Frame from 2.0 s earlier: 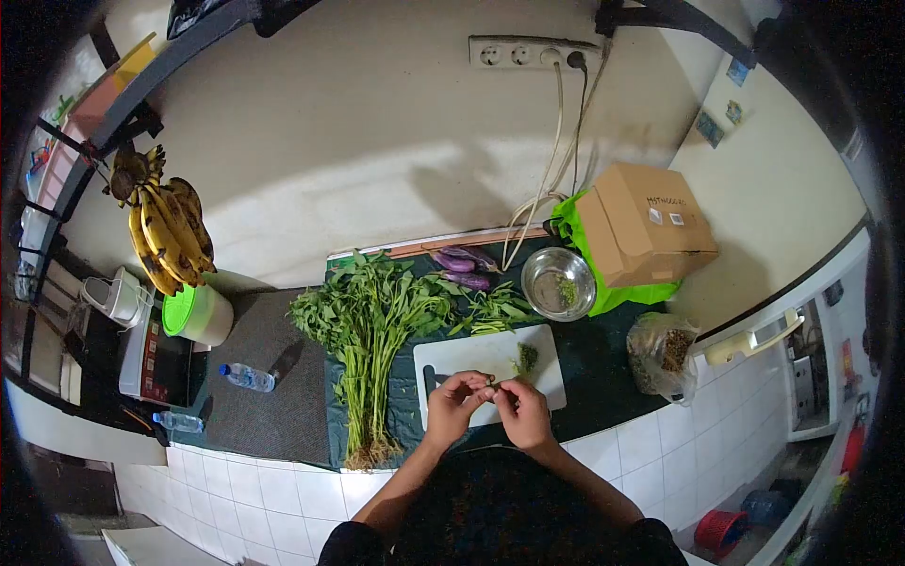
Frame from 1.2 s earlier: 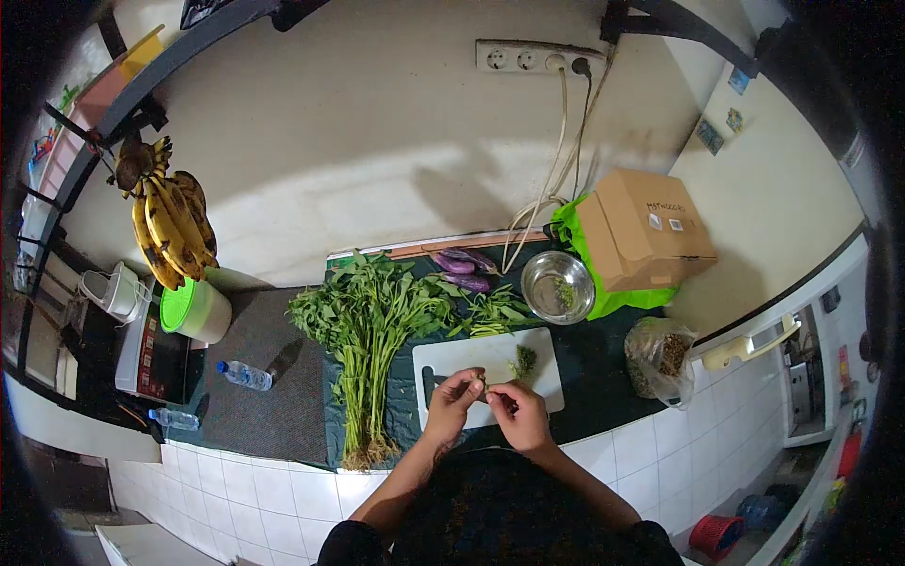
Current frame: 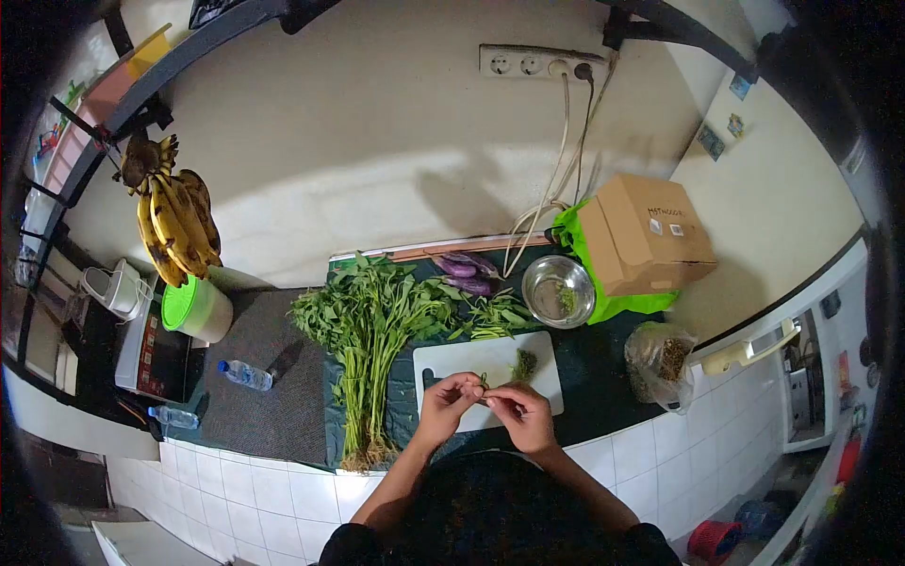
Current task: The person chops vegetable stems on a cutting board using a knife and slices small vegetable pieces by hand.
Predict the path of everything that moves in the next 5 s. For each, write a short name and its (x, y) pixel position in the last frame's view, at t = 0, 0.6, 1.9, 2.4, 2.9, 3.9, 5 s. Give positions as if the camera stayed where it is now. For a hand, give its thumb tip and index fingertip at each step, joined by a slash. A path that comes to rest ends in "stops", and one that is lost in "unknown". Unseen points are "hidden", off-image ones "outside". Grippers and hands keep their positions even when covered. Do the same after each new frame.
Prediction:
kitchen knife with black handle: (451, 385) (451, 385) (451, 385) (451, 385) (451, 385) (483, 402) (521, 396)
small green vegetable piece: (484, 385) (489, 393) (492, 400) (486, 401) (486, 409) hidden (492, 368)
left hand: (478, 392)/(480, 381) (483, 405)/(487, 396) (482, 403)/(486, 394) (479, 409)/(484, 399) (495, 420)/(493, 396) (453, 407)/(452, 404) (495, 383)/(497, 378)
right hand: (492, 403)/(489, 394) (496, 403)/(497, 395) (498, 400)/(498, 394) (498, 406)/(499, 397) (498, 407)/(499, 402) (516, 415)/(519, 411) (522, 427)/(528, 424)

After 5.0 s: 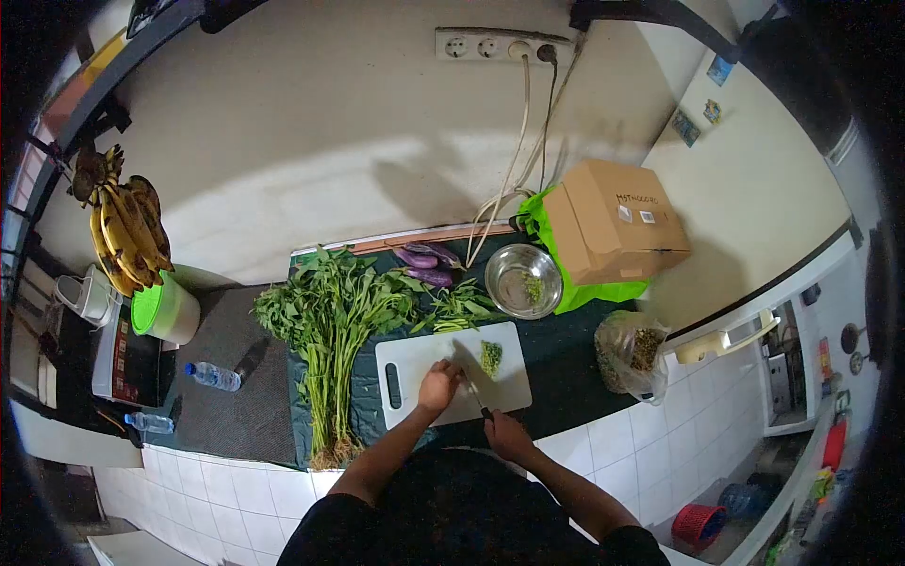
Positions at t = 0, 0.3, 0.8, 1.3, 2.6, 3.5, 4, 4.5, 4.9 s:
kitchen knife with black handle: (477, 396) (471, 391) (463, 378) (466, 383) (459, 382) (457, 372) (456, 376) stops
right hand: (488, 422)/(494, 419) (484, 422)/(493, 421) (477, 412)/(483, 412) (476, 415)/(481, 414) (470, 417)/(474, 416) (470, 403)/(473, 403) (468, 408)/(469, 406) stops

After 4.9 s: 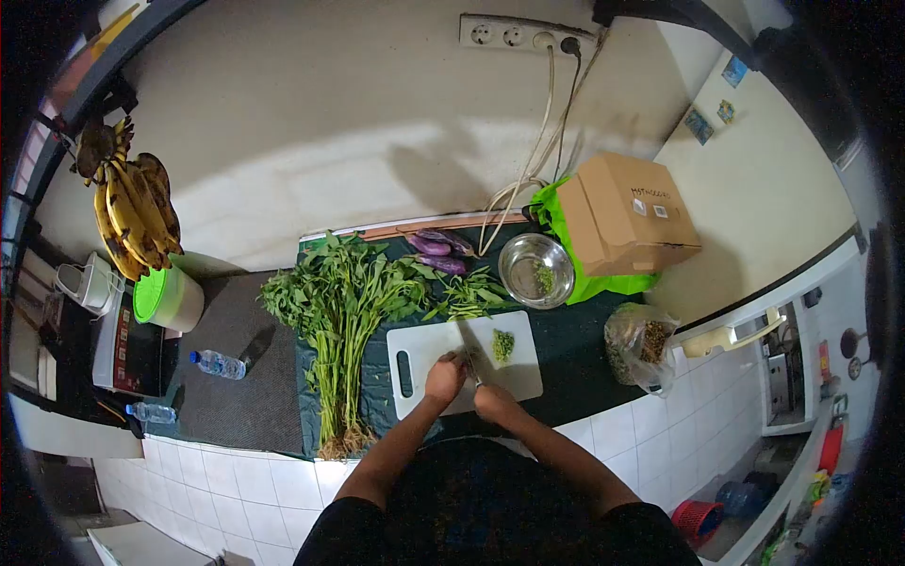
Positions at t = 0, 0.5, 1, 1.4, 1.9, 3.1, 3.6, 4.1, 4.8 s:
kitchen knife with black handle: (472, 368) (469, 357) stops
right hand: (481, 401)/(484, 402) (476, 397)/(479, 396) (477, 390)/(478, 391) (476, 386)/(479, 387) (474, 386)/(475, 386) (472, 387)/(476, 390) (471, 384)/(474, 384) (472, 386)/(473, 383) (469, 387)/(476, 389)

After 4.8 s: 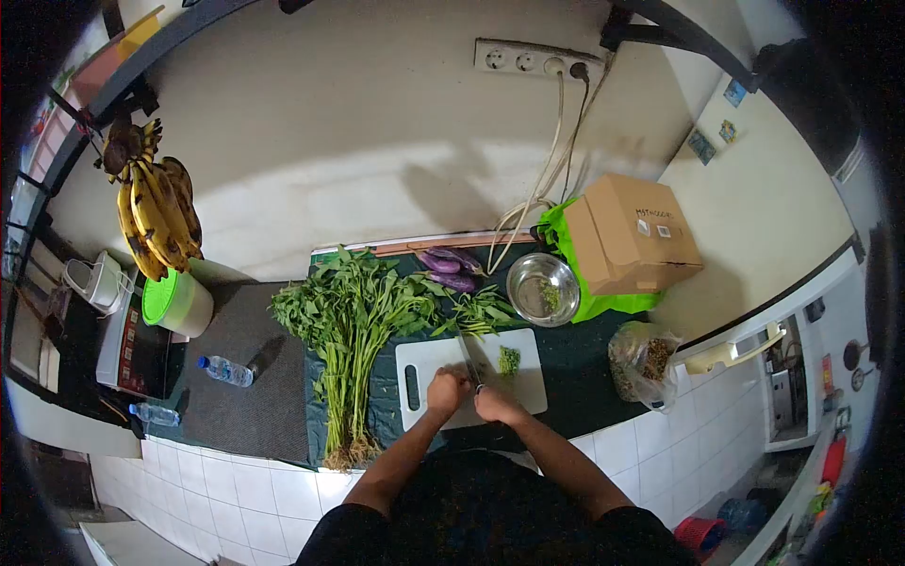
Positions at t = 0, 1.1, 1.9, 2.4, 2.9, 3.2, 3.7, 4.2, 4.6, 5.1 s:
kitchen knife with black handle: (471, 368) (496, 399) (498, 397) (489, 392) (488, 392) (485, 386) (488, 381) (497, 396) (518, 404) (518, 408)
small green vegetable piece: hidden hidden hidden hidden hidden hidden (466, 302) (447, 359) (453, 368) (461, 379)
left hand: (466, 383)/(465, 379) (462, 353)/(465, 346) (475, 327)/(473, 325) (479, 329)/(481, 326) (479, 331)/(479, 329) (476, 328)/(479, 326) (467, 309)/(465, 304) (451, 364)/(445, 357) (472, 347)/(477, 328) (476, 353)/(482, 337)
right hand: (476, 402)/(482, 404) (511, 429)/(518, 424) (507, 426)/(517, 423) (507, 429)/(514, 424) (503, 425)/(511, 413) (501, 422)/(507, 413) (504, 419)/(514, 413) (504, 427)/(514, 423) (518, 439)/(530, 437) (517, 436)/(527, 432)

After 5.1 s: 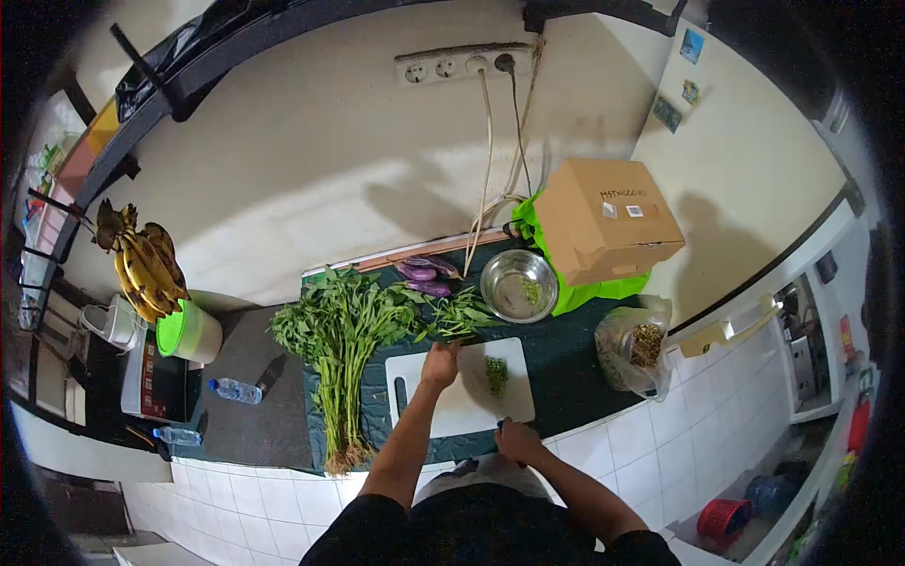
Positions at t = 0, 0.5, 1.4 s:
kitchen knife with black handle: (496, 406) (499, 420) (477, 357)
small green vegetable piece: (439, 382) (448, 392) (475, 383)
left hand: (452, 355)/(459, 340) (444, 398)/(448, 393) (475, 390)/(470, 381)
right hand: (496, 434)/(508, 429) (516, 436)/(523, 431) (528, 397)/(506, 390)

